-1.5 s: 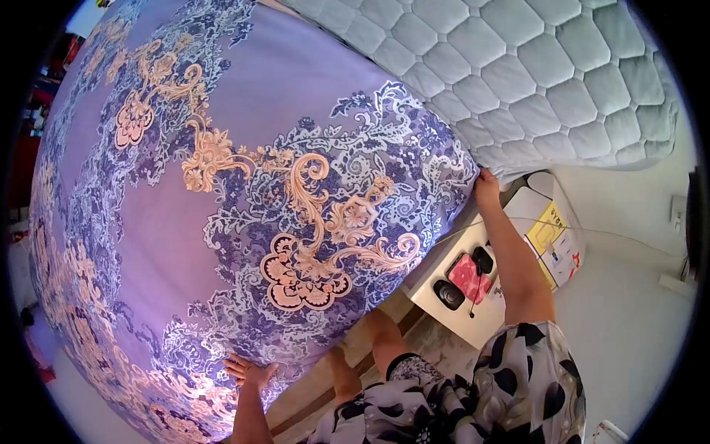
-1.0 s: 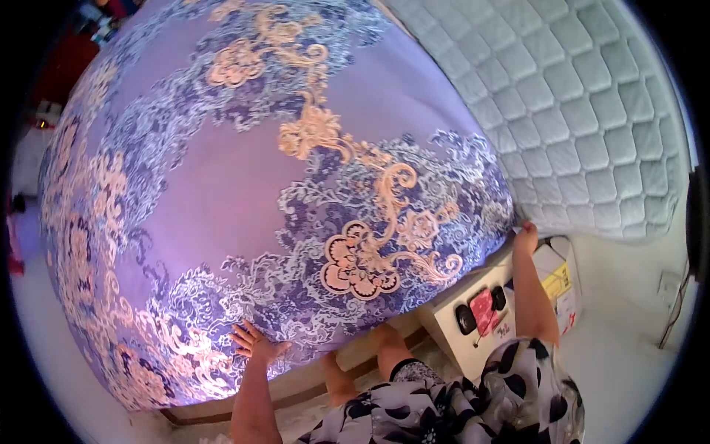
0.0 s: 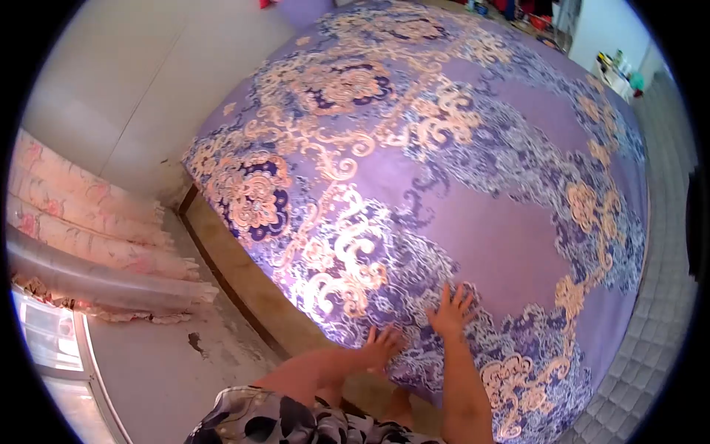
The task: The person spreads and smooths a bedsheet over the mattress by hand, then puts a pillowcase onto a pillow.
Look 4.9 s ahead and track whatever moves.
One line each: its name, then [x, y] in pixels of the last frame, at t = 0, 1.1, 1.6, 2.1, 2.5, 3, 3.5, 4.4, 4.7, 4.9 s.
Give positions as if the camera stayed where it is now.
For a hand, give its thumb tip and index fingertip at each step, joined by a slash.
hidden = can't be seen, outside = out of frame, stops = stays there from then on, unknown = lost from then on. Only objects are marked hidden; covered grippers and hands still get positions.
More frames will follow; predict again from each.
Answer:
purple floral bedsheet: [427, 183] [404, 159] [449, 125] [471, 135] [507, 136] [548, 130] [564, 145] [593, 150] [601, 155] [602, 162]
left hand: [389, 373]/[405, 341] [376, 205]/[367, 176] [404, 215]/[381, 181] [401, 216]/[375, 182] [406, 197]/[392, 177] [532, 114]/[520, 103] [554, 123]/[545, 113] stops
right hand: [430, 309]/[451, 287] [419, 310]/[449, 292] [444, 242]/[451, 231] [572, 188]/[584, 190] [575, 186]/[585, 188] [575, 189]/[585, 191] [573, 192]/[582, 194] [629, 234]/[633, 229] [632, 207]/[640, 206] [633, 214]/[640, 213]

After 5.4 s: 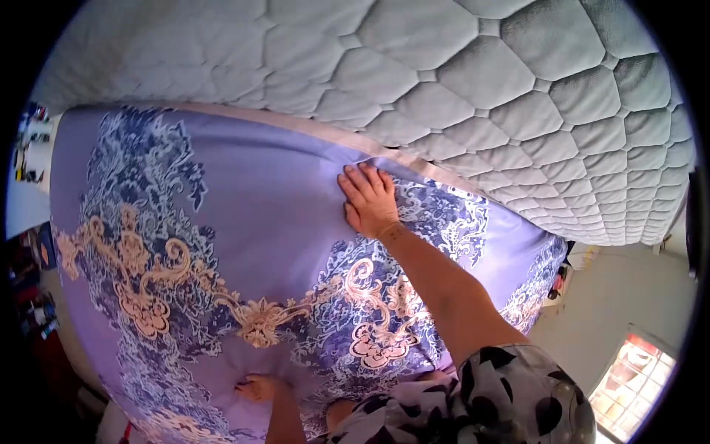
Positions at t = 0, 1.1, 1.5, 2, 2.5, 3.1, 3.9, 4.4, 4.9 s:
purple floral bedsheet: [266, 272] [177, 254] [121, 257] [105, 246] [94, 223] [95, 213] [113, 209] [119, 219] [107, 238]
left hand: [246, 372]/[234, 379] [163, 172]/[143, 163] [165, 174]/[144, 164] [171, 174]/[154, 167] [90, 138]/[88, 113] [95, 136]/[93, 113] [98, 134]/[99, 112] [97, 138]/[100, 115] [98, 134]/[96, 110]
right hand: [351, 207]/[342, 178] [350, 205]/[347, 179] [244, 196]/[236, 166] [173, 146]/[168, 119] [182, 147]/[181, 122] [177, 147]/[181, 125] [214, 214]/[247, 199] [213, 213]/[265, 211] [175, 237]/[192, 226]

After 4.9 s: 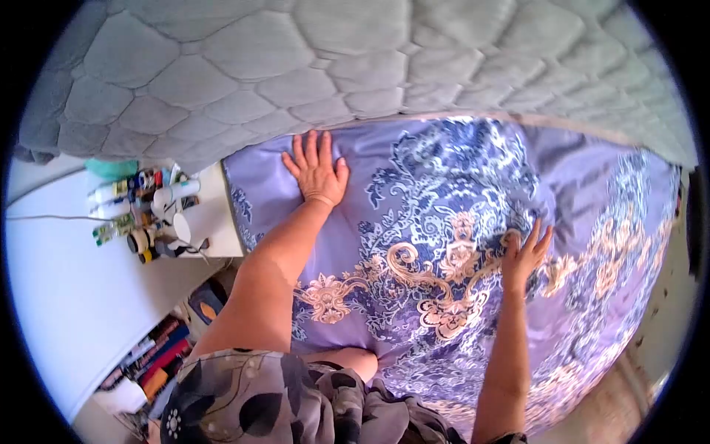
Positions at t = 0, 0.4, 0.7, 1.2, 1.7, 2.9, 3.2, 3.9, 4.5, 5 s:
purple floral bedsheet: [444, 266] [465, 277] [427, 296] [441, 295] [468, 302] [518, 275] [550, 276] [564, 273] [561, 276] [559, 277]
left hand: [342, 162]/[325, 134] [343, 159]/[326, 136] [345, 152]/[326, 127] [347, 154]/[329, 131] [351, 181]/[339, 153] [419, 158]/[444, 142] [424, 161]/[448, 146] [592, 144]/[587, 130] [604, 153]/[610, 140] [605, 171]/[591, 144]
right hand: [511, 237]/[537, 222] [435, 298]/[456, 296] [437, 300]/[458, 297] [438, 298]/[459, 297] [409, 233]/[436, 231] [532, 274]/[547, 281] stops

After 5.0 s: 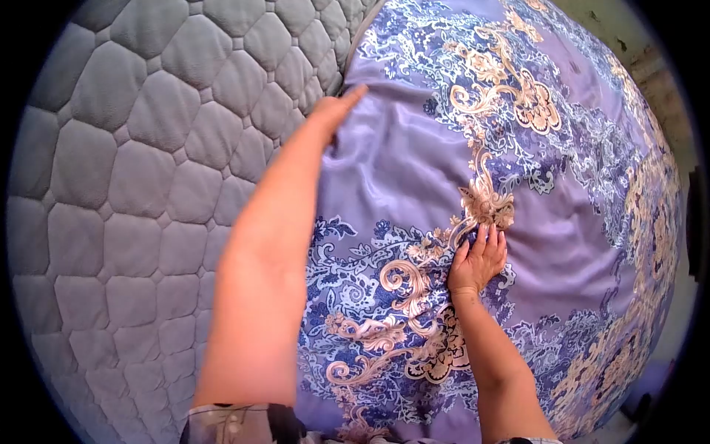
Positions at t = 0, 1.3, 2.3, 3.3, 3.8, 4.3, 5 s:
purple floral bedsheet: [488, 216] [476, 220] [394, 293] [368, 323] [373, 319] [422, 326] [494, 358]
left hand: [371, 99]/[346, 105] [342, 114]/[316, 102] [283, 327]/[254, 300] [251, 395]/[231, 387] [232, 387]/[233, 386] [269, 375]/[244, 362] [268, 377]/[248, 368]
right hand: [466, 244]/[485, 225] [466, 243]/[484, 226] [467, 239]/[483, 223] [468, 237]/[483, 221] [467, 236]/[482, 221] [465, 238]/[482, 222] [336, 424]/[333, 408]

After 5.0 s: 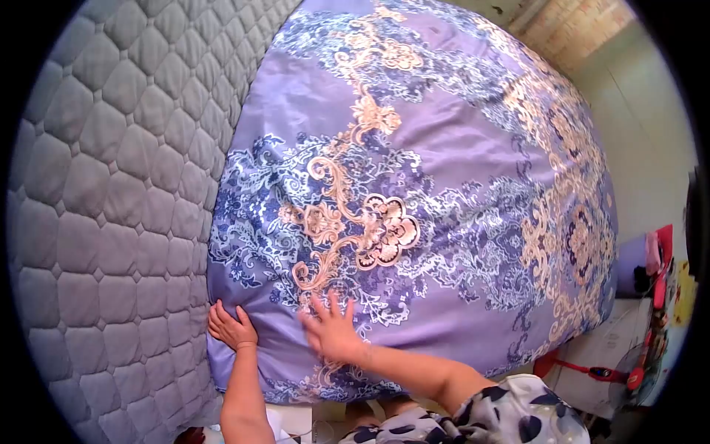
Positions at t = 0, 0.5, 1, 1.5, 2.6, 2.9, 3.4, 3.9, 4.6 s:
purple floral bedsheet: [427, 205] [448, 213] [468, 208] [485, 216] [561, 225] [567, 227] [570, 230] [577, 231] [549, 214]
left hand: [237, 308]/[217, 301] [291, 380]/[276, 348] [318, 357]/[293, 320] [314, 378]/[281, 337] [547, 312]/[529, 297] [545, 311]/[528, 295] [563, 313]/[554, 300] [588, 311]/[586, 301] [551, 302]/[547, 292]
right hand: [316, 331]/[306, 309] [438, 348]/[439, 325] [411, 342]/[418, 316] [402, 370]/[409, 340] [575, 341]/[579, 333] [570, 293]/[574, 279] [606, 309]/[608, 308] [591, 300]/[591, 289] [544, 312]/[548, 284]

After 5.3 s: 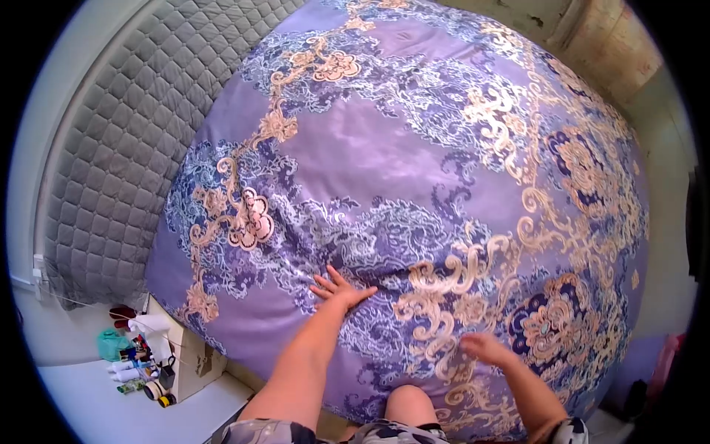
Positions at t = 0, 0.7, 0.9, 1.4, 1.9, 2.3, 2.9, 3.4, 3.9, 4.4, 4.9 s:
purple floral bedsheet: [410, 200] [393, 165] [404, 144] [417, 108] [410, 89] [409, 58] [400, 42] [406, 27] [401, 13] [408, 6] [413, 12]
left hand: [376, 292]/[327, 269] [374, 292]/[324, 274] [360, 267]/[337, 257] [366, 87]/[355, 74] [354, 82]/[343, 70] [353, 82]/[343, 70] [380, 67]/[377, 59] [353, 14]/[347, 7] stops
right hand: [463, 341]/[462, 331] [451, 156]/[462, 143] [451, 156]/[461, 143] [453, 161]/[462, 145] [454, 164]/[460, 144] [417, 45]/[426, 38] [420, 40]/[426, 34] [424, 44]/[427, 38] [383, 8]/[386, 3] outside [477, 15]/[486, 23]

